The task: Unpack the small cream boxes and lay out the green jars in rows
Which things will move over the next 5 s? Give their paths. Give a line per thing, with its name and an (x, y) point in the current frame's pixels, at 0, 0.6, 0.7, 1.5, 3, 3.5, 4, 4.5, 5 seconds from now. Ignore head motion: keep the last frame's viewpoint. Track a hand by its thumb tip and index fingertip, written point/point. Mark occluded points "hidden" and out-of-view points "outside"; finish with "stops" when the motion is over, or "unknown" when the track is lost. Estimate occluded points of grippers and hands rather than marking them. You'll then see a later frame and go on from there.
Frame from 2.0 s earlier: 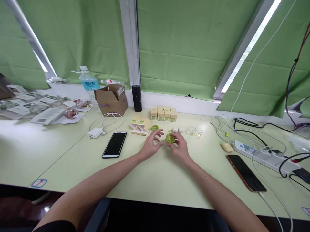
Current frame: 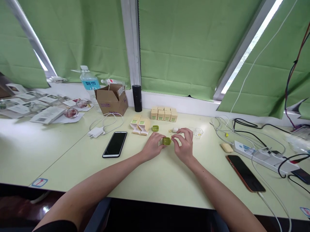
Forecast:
green square jar: (166, 141) (163, 141) (163, 141) (163, 127) stops
left hand: (165, 145)/(167, 139) (162, 145)/(164, 140) (161, 146)/(164, 140) (164, 131)/(164, 126) (160, 147)/(162, 146) stops
right hand: (174, 137)/(171, 138) (169, 131)/(166, 132) (170, 132)/(167, 132) (169, 148)/(168, 146) (169, 146)/(167, 144) (168, 142)/(167, 133) (168, 139)/(168, 136) (180, 122)/(178, 113) (179, 122)/(175, 117)

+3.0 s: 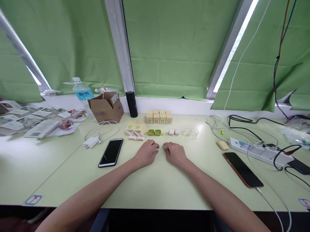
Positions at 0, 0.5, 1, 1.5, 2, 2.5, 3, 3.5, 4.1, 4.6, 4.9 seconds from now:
small cream box with green label: (169, 119) (169, 119) (169, 119) (169, 119) (169, 119) (169, 119) (172, 117) (163, 147) (165, 145) (161, 144) (159, 143)
left hand: (157, 151)/(159, 149) (157, 150)/(160, 150) (157, 150)/(160, 150) (157, 151)/(160, 150) (157, 151)/(160, 151) (157, 151)/(160, 151) (157, 150)/(160, 150) (153, 147)/(157, 142) (154, 149)/(158, 143) (160, 151)/(159, 141) (159, 150)/(157, 140)
right hand: (167, 149)/(165, 147) (165, 145)/(164, 136) (165, 142)/(165, 139) (176, 123)/(173, 115) (175, 124)/(171, 120) (173, 123)/(171, 119) (176, 119)/(179, 113) (167, 154)/(169, 140) (175, 146)/(173, 137) (172, 153)/(169, 140) (171, 152)/(169, 140)

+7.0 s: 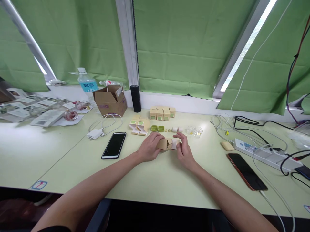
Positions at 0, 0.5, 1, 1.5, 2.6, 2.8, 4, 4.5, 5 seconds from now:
small cream box with green label: (165, 144) (166, 140) (165, 140) (167, 144) (158, 134) (157, 133) (172, 139) stops
left hand: (160, 148)/(164, 140) (160, 145)/(166, 140) (161, 146)/(168, 134) (160, 148)/(170, 139) (157, 140)/(158, 128) (157, 138)/(155, 127) (165, 140)/(168, 135) (168, 151)/(169, 133) (168, 151)/(170, 134)
right hand: (176, 144)/(176, 134) (181, 141)/(176, 137) (179, 146)/(169, 140) (171, 145)/(173, 152) (181, 136)/(181, 139) (179, 138)/(179, 141) (175, 143)/(175, 134) (173, 144)/(174, 136) (172, 146)/(174, 137)

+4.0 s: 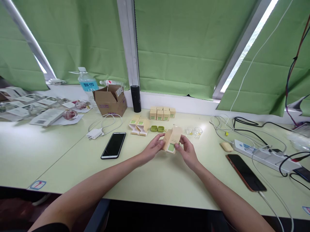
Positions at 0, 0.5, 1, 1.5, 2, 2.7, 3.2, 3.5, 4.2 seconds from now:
small cream box with green label: (172, 140) (173, 139) (174, 139) (174, 139) (173, 139) (172, 141) (172, 147) (156, 141) (128, 143)
left hand: (165, 140)/(168, 136) (167, 152)/(169, 134) (167, 152)/(169, 134) (168, 154)/(171, 135) (166, 148)/(172, 137) (170, 149)/(170, 138) (167, 145)/(162, 150) (152, 138)/(142, 140) (126, 139)/(116, 145)
right hand: (175, 144)/(174, 135) (173, 145)/(174, 136) (172, 147)/(174, 137) (175, 143)/(175, 137) (174, 143)/(177, 137) (174, 143)/(178, 137) (172, 147)/(173, 142) (178, 140)/(178, 137) (179, 140)/(178, 138)

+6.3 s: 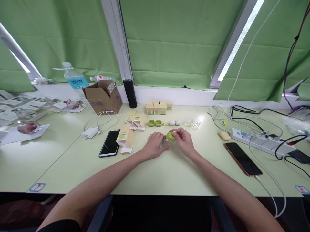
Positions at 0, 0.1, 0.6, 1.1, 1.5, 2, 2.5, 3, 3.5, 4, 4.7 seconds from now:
green square jar: (171, 137) (172, 136) (169, 137) (158, 129) (158, 128) (158, 129) (158, 129) (160, 130) stops
clear plastic cover: (169, 142) (168, 142) (167, 142) (167, 142) (168, 141) (197, 131) stops
small white insert: hidden hidden (168, 142) (158, 130) (158, 130) (159, 130) (158, 130) (160, 131) (161, 131) (163, 133) (163, 134)
left hand: (169, 148)/(167, 142) (169, 147)/(167, 138) (168, 143)/(167, 135) (161, 131)/(157, 128) (161, 131)/(157, 127) (161, 132)/(157, 128) (161, 132)/(157, 128) (163, 133)/(158, 129) (164, 135)/(157, 132) (162, 133)/(161, 129) (161, 134)/(163, 128)
right hand: (173, 132)/(172, 135) (175, 130)/(174, 133) (174, 132)/(172, 135) (173, 144)/(170, 144) (177, 143)/(173, 145) (206, 132)/(202, 132) (206, 132)/(202, 132) (169, 142)/(168, 141) (162, 137)/(161, 130) stops

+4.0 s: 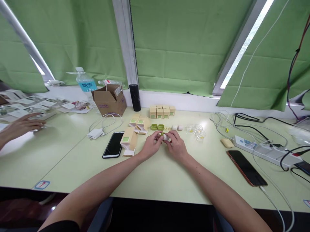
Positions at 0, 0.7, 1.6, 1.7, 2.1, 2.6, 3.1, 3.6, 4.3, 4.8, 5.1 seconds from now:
small white insert: (166, 137) (166, 138) (165, 139) (165, 139) (163, 137) (166, 136) (180, 127) (181, 130) stops
right hand: (166, 140)/(164, 135) (166, 140)/(163, 135) (166, 141)/(162, 135) (166, 141)/(162, 135) (165, 140)/(162, 135) (167, 139)/(164, 134) (179, 129)/(180, 125) (184, 134)/(181, 129) (183, 135)/(182, 128) (181, 132)/(181, 126) (168, 141)/(166, 133)

